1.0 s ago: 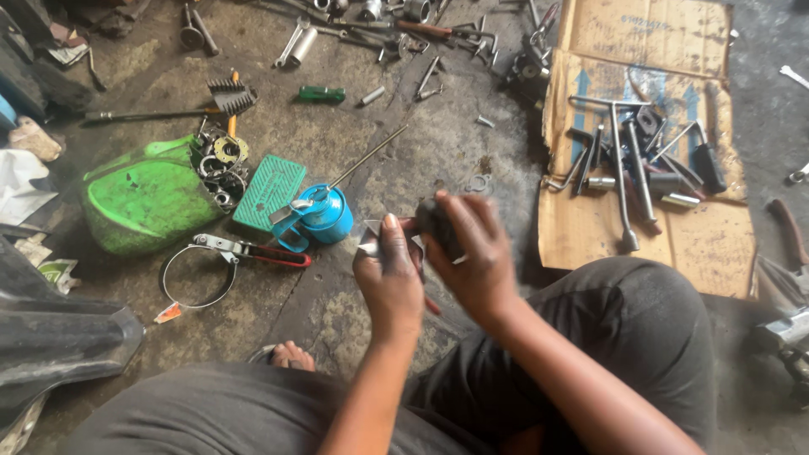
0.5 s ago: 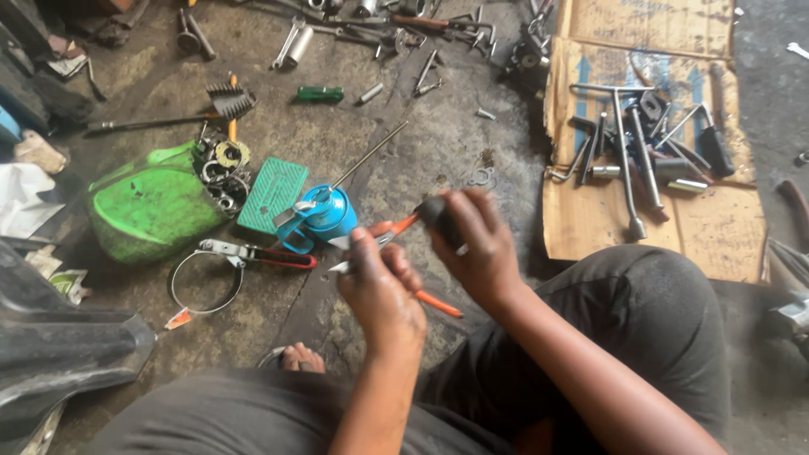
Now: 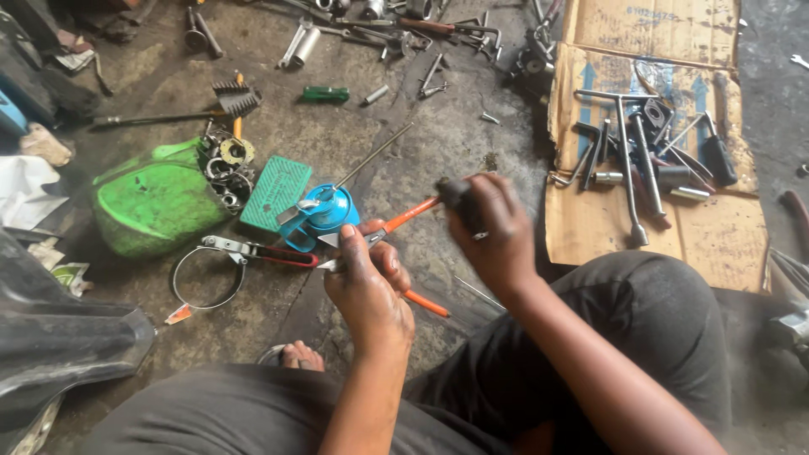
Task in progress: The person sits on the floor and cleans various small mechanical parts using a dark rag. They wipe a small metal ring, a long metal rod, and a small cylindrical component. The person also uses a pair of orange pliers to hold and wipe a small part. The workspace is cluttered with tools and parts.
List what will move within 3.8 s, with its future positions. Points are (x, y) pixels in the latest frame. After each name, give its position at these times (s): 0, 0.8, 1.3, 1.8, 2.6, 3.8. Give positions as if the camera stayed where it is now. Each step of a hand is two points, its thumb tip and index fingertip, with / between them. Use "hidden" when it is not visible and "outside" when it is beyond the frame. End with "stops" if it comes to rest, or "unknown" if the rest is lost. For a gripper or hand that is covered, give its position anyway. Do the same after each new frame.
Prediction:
orange-handled pliers: (377, 243) (389, 242) (394, 239) (403, 249) (424, 247) (441, 280)
dark rag: (461, 203) (442, 241) (446, 239) (425, 238) (455, 217) (443, 220)
left hand: (345, 228)/(376, 229) (348, 226)/(387, 233) (354, 222)/(384, 234) (374, 220)/(411, 229) (386, 218)/(415, 209) (410, 234)/(434, 250)
right hand: (448, 208)/(466, 178) (462, 216)/(429, 226) (463, 222)/(437, 224) (433, 251)/(436, 218) (454, 237)/(445, 214) (454, 226)/(434, 216)

